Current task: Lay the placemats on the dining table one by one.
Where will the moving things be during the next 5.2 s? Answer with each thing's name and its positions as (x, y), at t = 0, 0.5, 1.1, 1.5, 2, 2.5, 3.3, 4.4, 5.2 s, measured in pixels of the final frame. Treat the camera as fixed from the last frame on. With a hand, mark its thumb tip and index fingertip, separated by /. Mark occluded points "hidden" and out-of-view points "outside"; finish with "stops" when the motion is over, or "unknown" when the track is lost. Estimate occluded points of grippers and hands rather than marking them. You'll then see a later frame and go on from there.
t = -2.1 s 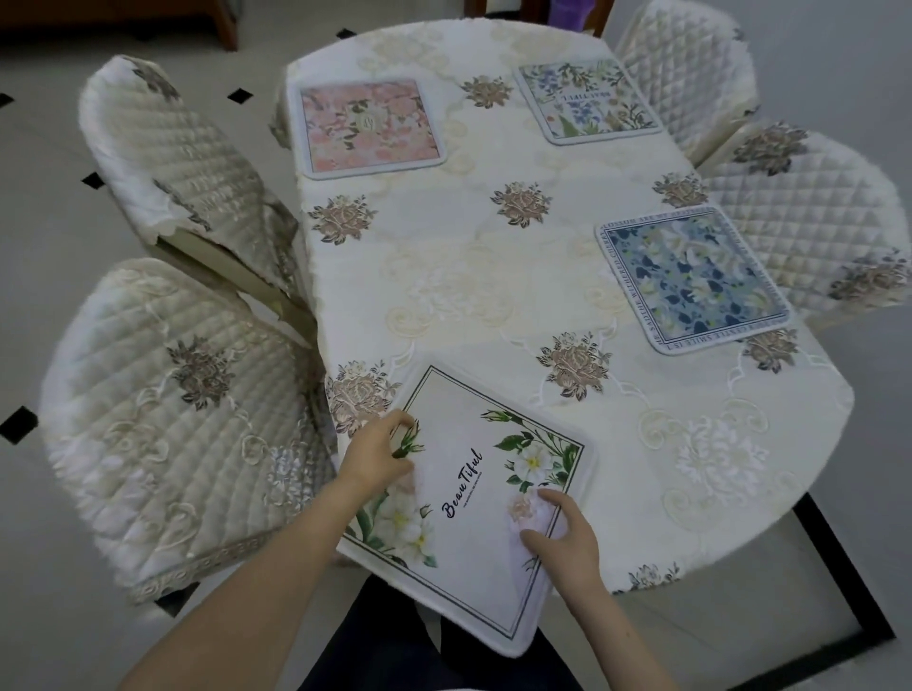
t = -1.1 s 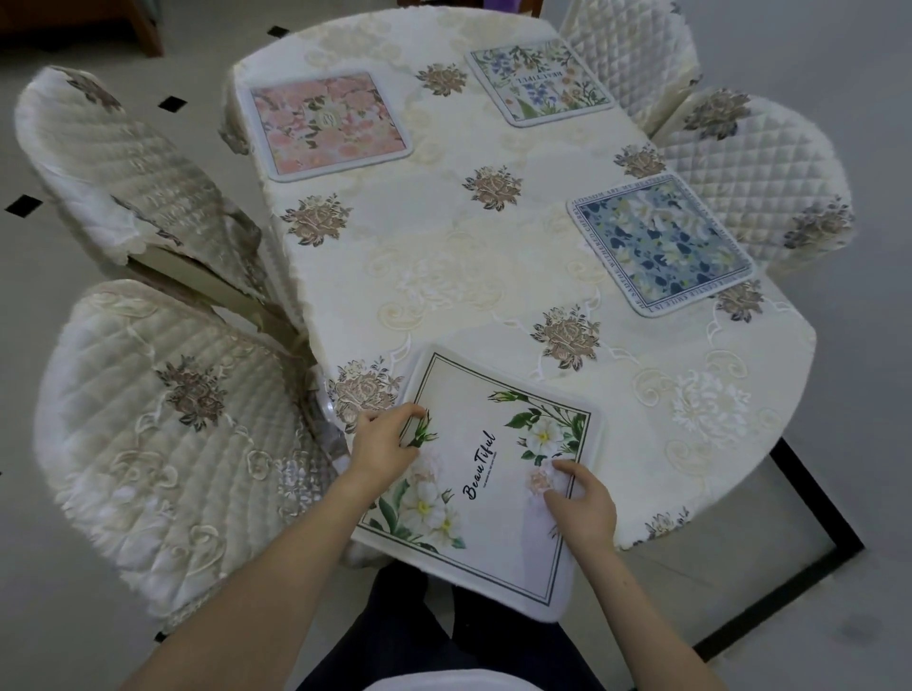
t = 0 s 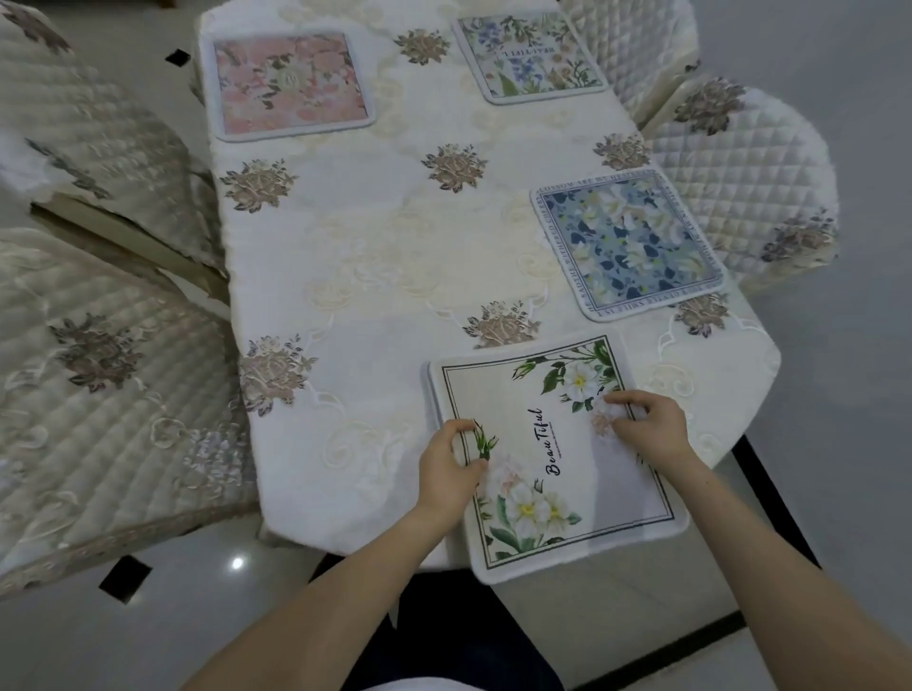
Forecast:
white floral placemat with 'Beautiful' script: (550, 449) (559, 450) (448, 377) (355, 322) (345, 330) (334, 330) stops
left hand: (480, 463)/(476, 428) (485, 466)/(483, 433) (363, 403)/(359, 358) (263, 341)/(257, 301) (265, 348)/(247, 314) (303, 300)/(291, 268) (306, 322)/(292, 291) (329, 367)/(323, 361) (444, 532)/(455, 473)
right hand: (622, 427)/(605, 402) (630, 447)/(609, 406) (515, 373)/(504, 324) (410, 311)/(403, 267) (388, 321)/(393, 283) (308, 285)/(318, 253) (331, 298)/(344, 269) (392, 328)/(391, 313) (551, 535)/(553, 487)

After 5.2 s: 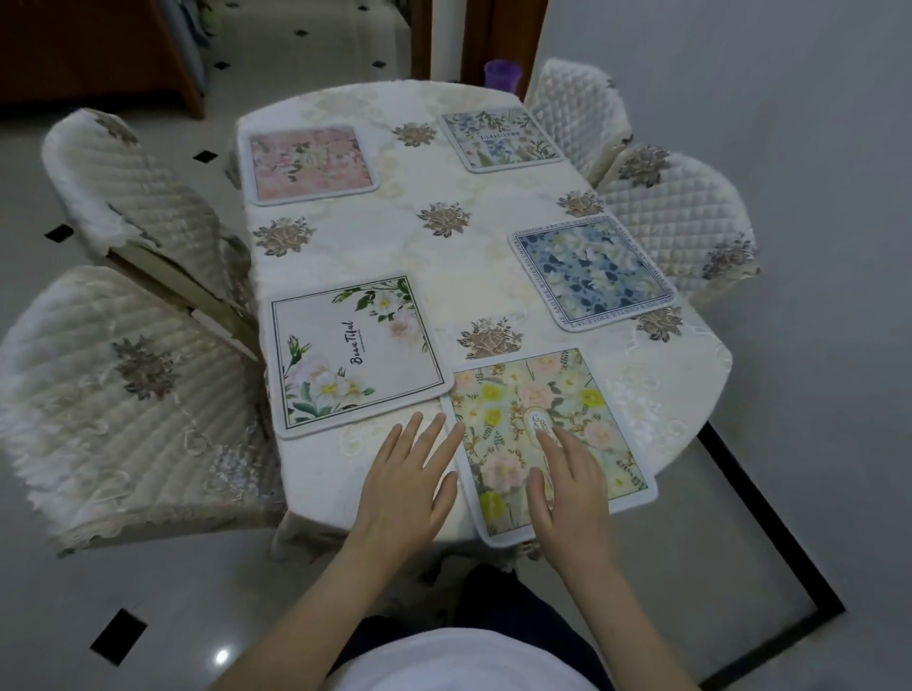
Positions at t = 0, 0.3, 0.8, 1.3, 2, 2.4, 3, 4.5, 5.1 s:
green placemat with yellow and pink flowers: (542, 435) (542, 435) (534, 434) (566, 426) (429, 440) outside outside outside outside
left hand: (448, 471)/(456, 427) (488, 448)/(477, 420) (501, 452)/(478, 433) (521, 446)/(508, 415) (376, 512)/(342, 474) outside outside outside outside
right hand: (536, 469)/(537, 437) (591, 419)/(584, 397) (599, 415)/(591, 401) (635, 403)/(620, 379) (495, 391)/(473, 360) (218, 590)/(168, 568) outside outside outside

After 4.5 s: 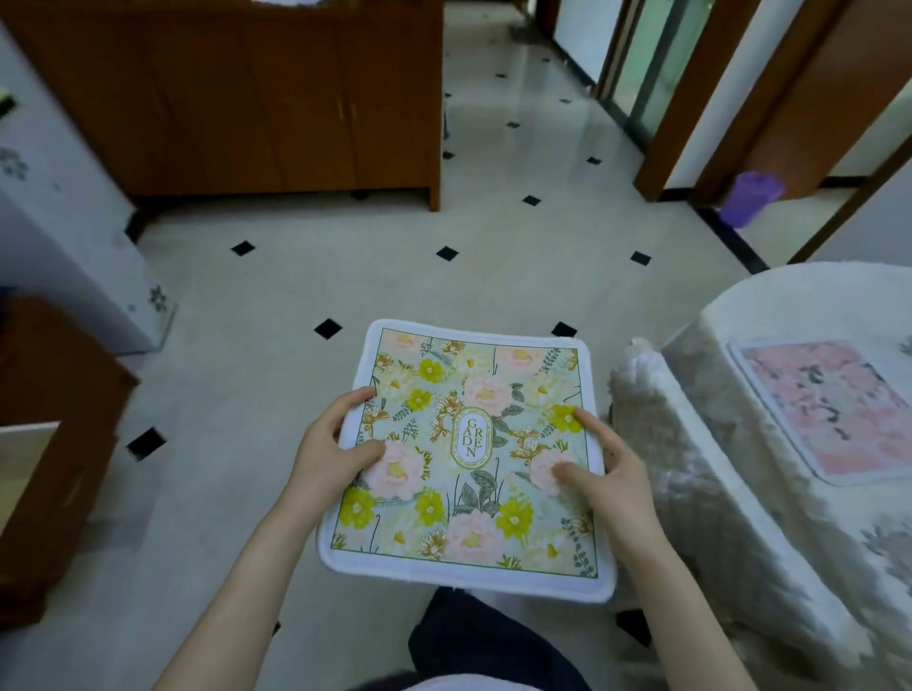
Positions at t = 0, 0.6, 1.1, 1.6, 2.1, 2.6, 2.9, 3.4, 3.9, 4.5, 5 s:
green placemat with yellow and pink flowers: (470, 446) (510, 257) (581, 202) (702, 186) (784, 203) (838, 233) (859, 268) (851, 310) (838, 320) stops
left hand: (380, 445)/(378, 391) (456, 224)/(463, 192) (544, 160)/(561, 139) (681, 140)/(703, 124) (783, 154)/(813, 146) (865, 184)/(903, 182) (898, 223)/outside (908, 273)/outside (892, 284)/outside (910, 314)/outside outside
right hand: (561, 469)/(572, 411) (558, 267)/(582, 238) (612, 206)/(644, 189) (728, 190)/(765, 177) (795, 202)/(837, 196) (834, 217)/(872, 224) (847, 250)/(891, 252) (839, 278)/(854, 299) (827, 287)/(843, 309) (911, 313)/outside (869, 326)/(877, 349)

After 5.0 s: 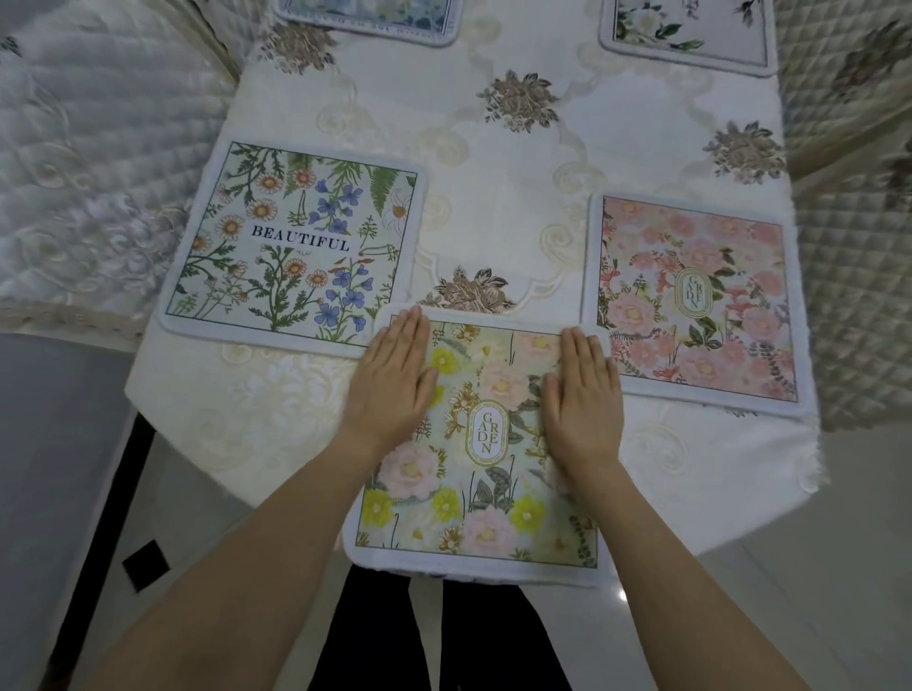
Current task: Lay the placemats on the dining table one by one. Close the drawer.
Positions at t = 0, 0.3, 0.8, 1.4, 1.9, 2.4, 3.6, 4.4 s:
left hand: (431, 366)/(417, 318) (468, 417)/(458, 363) (459, 478)/(449, 421) (416, 481)/(405, 425) (432, 417)/(425, 402) (453, 509)/(471, 427) outside outside
right hand: (554, 373)/(570, 334) (513, 405)/(530, 361) (477, 475)/(490, 423) (546, 483)/(556, 434) (570, 435)/(570, 403) (644, 581)/(671, 492) outside outside

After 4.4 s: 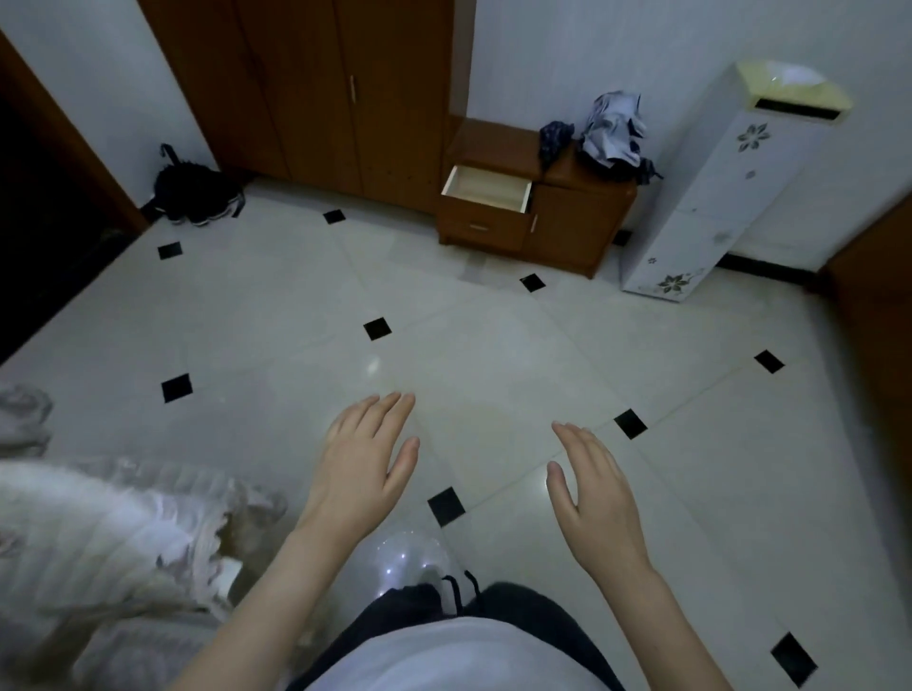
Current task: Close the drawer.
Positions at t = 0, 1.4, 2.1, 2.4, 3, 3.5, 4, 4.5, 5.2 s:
wooden drawer with pale interior: (483, 208) (483, 208) (483, 208) (483, 208) (483, 208) (482, 208) (482, 199) (485, 189) (487, 186)
left hand: (410, 436)/(406, 404) (434, 101)/(434, 111) (462, 98)/(464, 101) (475, 119)/(475, 120) (477, 168)/(477, 154) (478, 168)/(478, 155) (478, 167)/(478, 154) (479, 175)/(478, 154) (477, 177)/(476, 158)
right hand: (556, 465)/(555, 426) (483, 126)/(488, 124) (493, 105)/(496, 106) (494, 131)/(497, 129) (479, 194)/(483, 189) (473, 208)/(481, 192) (474, 196)/(493, 171) (479, 183)/(501, 158) (492, 179)/(502, 164)

